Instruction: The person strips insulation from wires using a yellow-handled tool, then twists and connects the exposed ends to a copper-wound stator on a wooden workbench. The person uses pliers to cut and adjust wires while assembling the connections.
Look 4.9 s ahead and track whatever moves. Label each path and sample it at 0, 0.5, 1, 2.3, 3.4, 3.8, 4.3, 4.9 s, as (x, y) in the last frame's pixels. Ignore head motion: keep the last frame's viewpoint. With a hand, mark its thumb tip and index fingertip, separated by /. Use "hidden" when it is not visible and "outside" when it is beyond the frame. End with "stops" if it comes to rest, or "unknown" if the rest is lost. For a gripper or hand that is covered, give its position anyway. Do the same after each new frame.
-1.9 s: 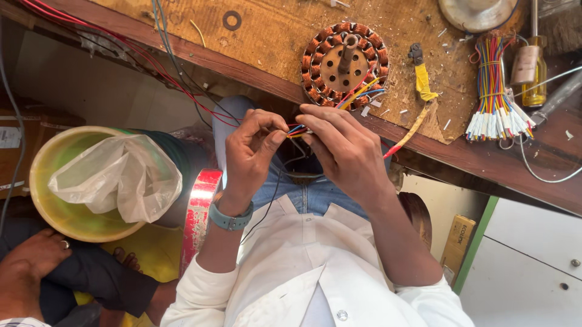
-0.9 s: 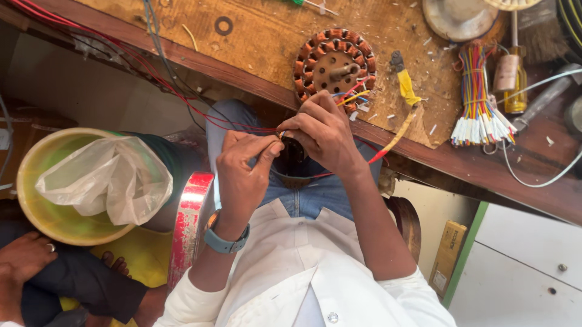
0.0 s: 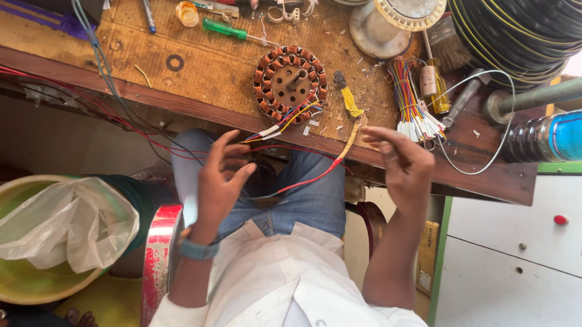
red, yellow and blue sleeved lead wires: (271, 132) (263, 135) (275, 125) (274, 129) (271, 137) (280, 112) (290, 125) (294, 117)
left hand: (253, 167)/(236, 133) (238, 146)/(239, 143) (247, 133)/(248, 126) (255, 127)/(248, 128) (224, 134)/(227, 137) (274, 126)/(272, 115) (278, 119)/(276, 115) (284, 120)/(282, 108)
right hand: (378, 139)/(371, 126) (385, 129)/(378, 121) (295, 134)/(289, 116) (271, 159)/(272, 135) (300, 136)/(303, 119) (298, 109)/(300, 96) (289, 113)/(292, 103) (288, 119)/(289, 110)

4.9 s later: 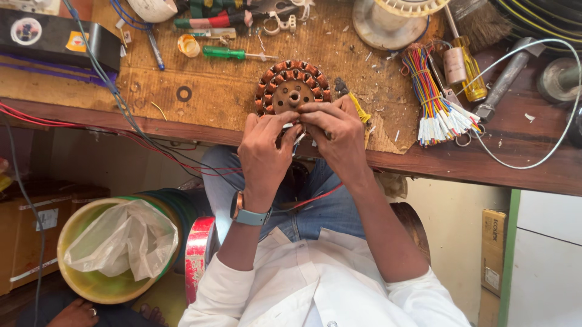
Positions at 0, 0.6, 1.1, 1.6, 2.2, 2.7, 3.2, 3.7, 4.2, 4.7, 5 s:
red, yellow and blue sleeved lead wires: (293, 132) (296, 138) (285, 148) (290, 139) (289, 145) (292, 140) (294, 132) stops
left hand: (297, 128)/(293, 116) (292, 128)/(292, 116) (278, 139)/(269, 123) (289, 136)/(285, 129) (291, 137)/(287, 130) (293, 130)/(288, 126) (300, 124)/(294, 109) (294, 131)/(286, 112) (288, 125)/(287, 118) (289, 124)/(286, 114) (289, 128)/(288, 120)

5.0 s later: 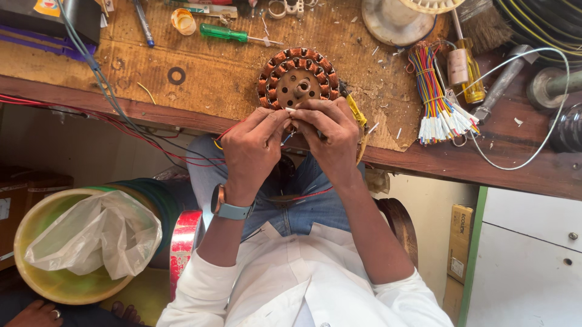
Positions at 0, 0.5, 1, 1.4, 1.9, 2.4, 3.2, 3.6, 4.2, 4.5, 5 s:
red, yellow and blue sleeved lead wires: (287, 125) (281, 129) (287, 127) (289, 117) (268, 118) (255, 111) (257, 117) (255, 114) (257, 118) (254, 125) (252, 119)
yellow-taped clip with red lead: (355, 107) (355, 107) (355, 107) (355, 107) (355, 107) (374, 108) (359, 108) stops
left hand: (287, 119)/(287, 111) (278, 130)/(273, 121) (284, 125)/(280, 121) (292, 124)/(297, 112) (296, 142)/(289, 124) (292, 124)/(284, 118) (284, 129)/(280, 118) (280, 131)/(278, 122) (289, 136)/(285, 129) (290, 142)/(285, 135) (286, 135)/(281, 129)
right hand: (294, 121)/(296, 110) (294, 124)/(294, 117) (303, 123)/(304, 104) (306, 122)/(308, 104) (306, 118)/(311, 105) (350, 85)/(351, 76) (302, 122)/(306, 113) (295, 131)/(298, 118) (295, 139)/(297, 131) (299, 146)/(298, 134) (320, 138)/(323, 130)

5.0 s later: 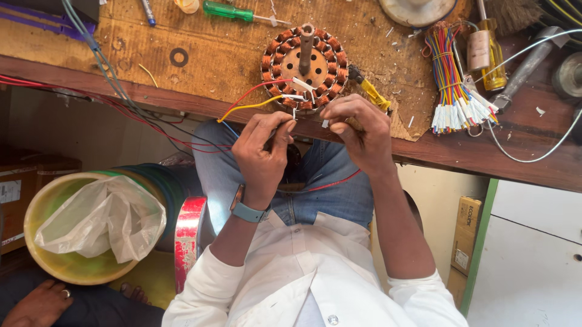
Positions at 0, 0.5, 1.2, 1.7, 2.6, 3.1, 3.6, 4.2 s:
red, yellow and blue sleeved lead wires: (257, 104) (263, 110) (265, 112) (265, 115) (270, 118) (274, 113) (277, 115) (264, 97)
left hand: (292, 121)/(288, 114) (305, 124)/(301, 118) (306, 122)/(302, 116) (310, 126)/(306, 120) (319, 130)/(313, 123) (238, 137)/(210, 111) (262, 141)/(259, 134) (224, 124)/(199, 113)
right hand: (328, 125)/(332, 116) (310, 131)/(317, 118) (330, 123)/(322, 97) (319, 130)/(322, 114) (324, 129)/(330, 126) (335, 116)/(336, 119) (290, 165)/(284, 148) (291, 166)/(288, 161)

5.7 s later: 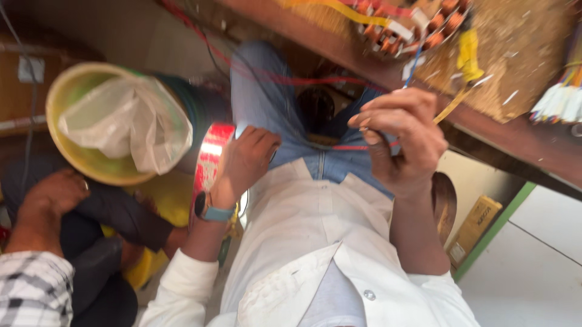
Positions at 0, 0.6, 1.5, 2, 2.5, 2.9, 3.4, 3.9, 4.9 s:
red, yellow and blue sleeved lead wires: (350, 11) (341, 12) (339, 4) stops
thin black test wire: (272, 156) (342, 107) (318, 106) (291, 172) (296, 162) (306, 164) (307, 171) (312, 170) (281, 186)
left hand: (277, 146)/(279, 142) (348, 100)/(343, 93) (321, 112)/(318, 105) (326, 106)/(324, 97) (313, 96)/(308, 94) (297, 101)/(297, 84) (323, 121)/(312, 103) (311, 102)/(313, 99) (268, 91)/(286, 109)
right hand: (363, 125)/(368, 128) (360, 91)/(362, 89) (334, 95)/(340, 88) (327, 99)/(339, 90) (318, 107)/(322, 94) (323, 97)/(326, 88) (324, 110)/(327, 99) (319, 113)/(324, 105) (354, 99)/(362, 82)

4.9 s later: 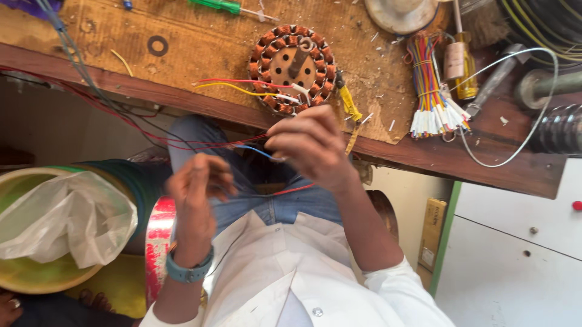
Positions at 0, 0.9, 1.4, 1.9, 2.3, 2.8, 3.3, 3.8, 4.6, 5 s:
red, yellow and blue sleeved lead wires: (241, 87) (255, 86) (253, 95) (256, 101) (260, 99) (260, 100) (259, 102) (267, 100) (260, 98) (260, 98)
metal scissors: (447, 102) (447, 102) (447, 102) (447, 102) (448, 105) (454, 104) (451, 119) (452, 157) (327, 143) (328, 144)
left hand: (200, 162)/(222, 172) (306, 114)/(310, 101) (302, 114)/(311, 103) (311, 113)/(309, 105) (315, 115)/(312, 109) (313, 112)/(310, 107) (308, 114)/(307, 108) (319, 114)/(316, 105) (315, 121)/(319, 114) (317, 125)/(316, 118)
right hand: (273, 153)/(275, 140) (314, 116)/(318, 105) (330, 107)/(337, 104) (476, 128)/(469, 121) (455, 155)/(467, 140) unknown

